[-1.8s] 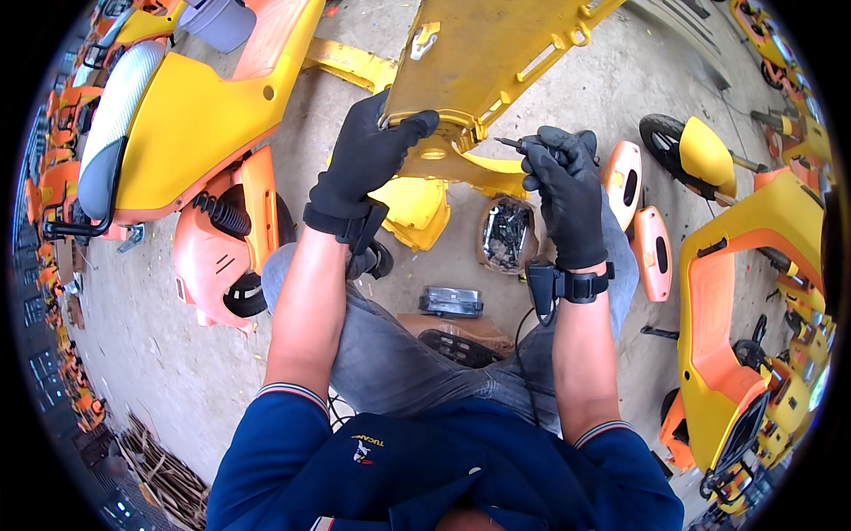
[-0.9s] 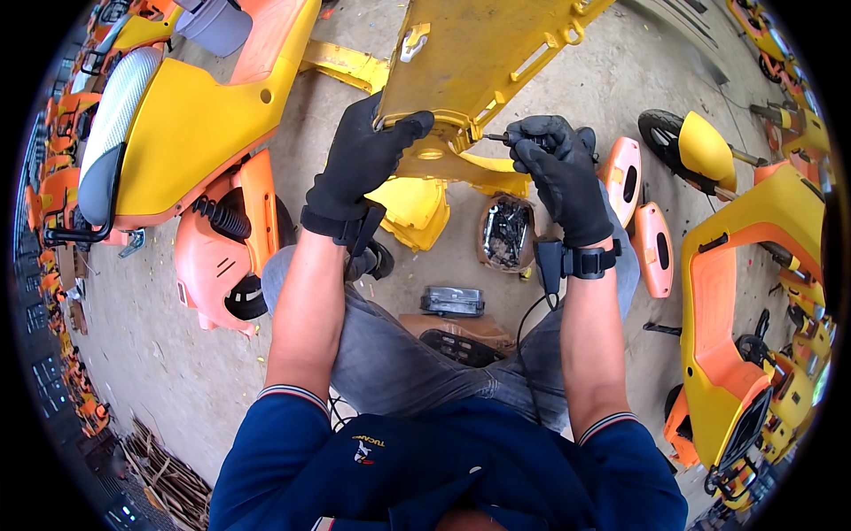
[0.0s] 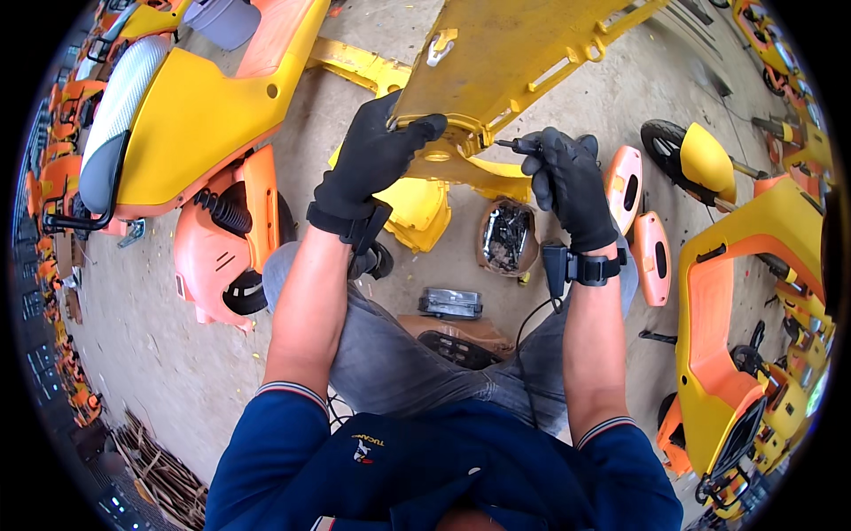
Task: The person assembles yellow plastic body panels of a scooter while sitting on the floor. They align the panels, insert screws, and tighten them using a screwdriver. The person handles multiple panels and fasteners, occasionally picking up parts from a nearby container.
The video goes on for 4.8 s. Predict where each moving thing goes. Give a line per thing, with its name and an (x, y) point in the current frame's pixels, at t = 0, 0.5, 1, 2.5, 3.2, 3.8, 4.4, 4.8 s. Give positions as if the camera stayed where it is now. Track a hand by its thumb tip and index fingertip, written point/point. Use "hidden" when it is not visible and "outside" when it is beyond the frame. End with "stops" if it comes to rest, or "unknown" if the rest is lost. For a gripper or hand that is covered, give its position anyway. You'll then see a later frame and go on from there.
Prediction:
long yellow plastic scooter panel: (485, 73) (501, 68) (515, 67) (544, 84) (555, 82) (552, 67) (551, 70) (556, 78)
small black screwdriver: (527, 146) (525, 148) (530, 149) (531, 163) (531, 159) (529, 154) (529, 155) (528, 165)
left hand: (441, 124)/(442, 111) (445, 128)/(445, 114) (448, 127)/(450, 115) (455, 133)/(459, 117) stops
right hand: (545, 141)/(525, 145) (537, 147)/(525, 144) (524, 159)/(521, 139) (526, 171)/(522, 166) (533, 164)/(526, 161) (532, 169)/(528, 158) (530, 166)/(525, 156) (532, 158)/(526, 167)

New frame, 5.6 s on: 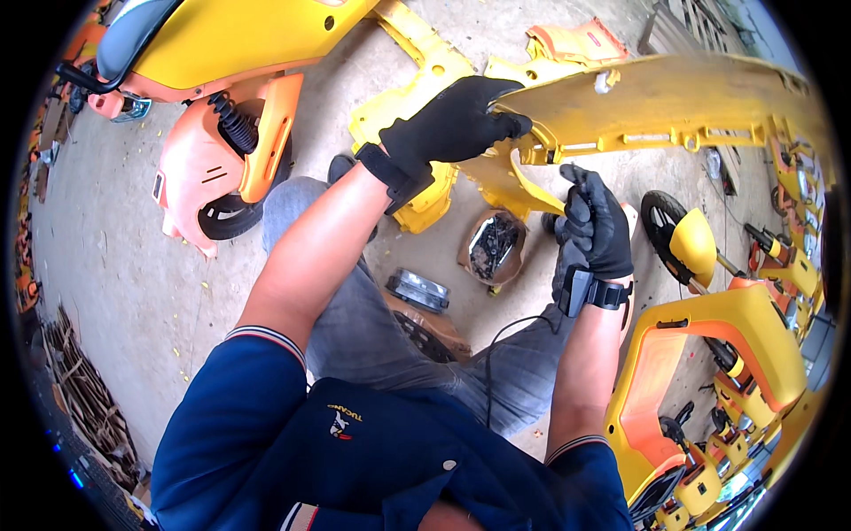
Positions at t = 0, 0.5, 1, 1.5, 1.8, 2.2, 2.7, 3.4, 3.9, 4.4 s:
long yellow plastic scooter panel: (625, 106) (594, 75) (506, 36) (477, 37) (514, 46) (521, 47) (493, 43) (481, 50) (498, 123) (491, 103)
small black screwdriver: (555, 191) (550, 192) (534, 189) (518, 186) (506, 183) (507, 187) (529, 197) hidden hidden hidden
left hand: (523, 128)/(527, 110) (517, 121)/(522, 103) (486, 73)/(488, 52) (496, 79)/(471, 40) (516, 67)/(508, 42) (524, 86)/(498, 44) (517, 79)/(499, 37) (504, 78)/(494, 50) (492, 56)/(490, 46) (467, 69)/(472, 39)
right hand: (594, 177)/(564, 171) (555, 190)/(550, 177) (481, 183)/(481, 173) (456, 186)/(473, 164) (487, 177)/(499, 167) (483, 182)/(504, 162) (504, 205)/(512, 178) (553, 200)/(553, 176) (505, 256)/(503, 255) (481, 265)/(480, 266)

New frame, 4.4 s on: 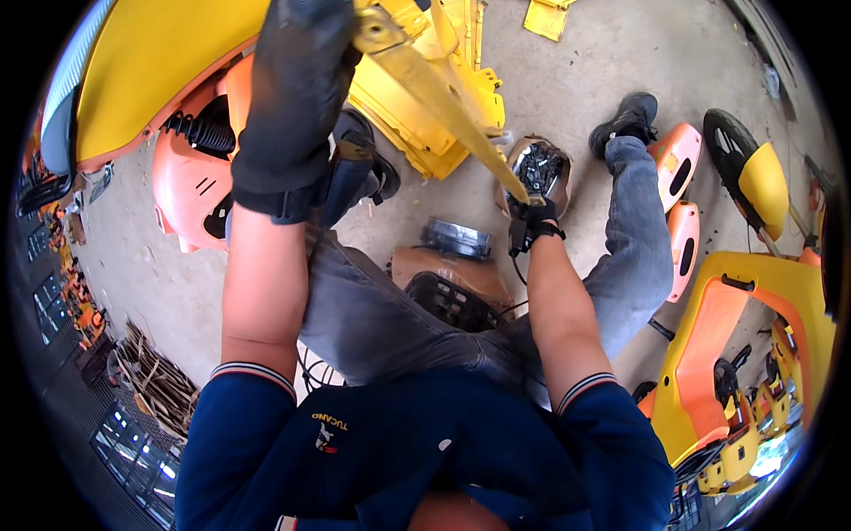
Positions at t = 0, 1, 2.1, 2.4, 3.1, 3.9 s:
long yellow plastic scooter panel: (392, 50) (286, 84) (324, 53) (345, 1) outside outside
left hand: (285, 36)/outside (239, 150)/(190, 99) (296, 112)/(298, 40) (362, 17)/outside (438, 21)/outside (493, 40)/outside
right hand: (519, 197)/(519, 198) (526, 188)/(523, 195) (528, 176)/(526, 165) (542, 161)/(537, 163) (589, 143)/(581, 122) (480, 119)/(534, 58)

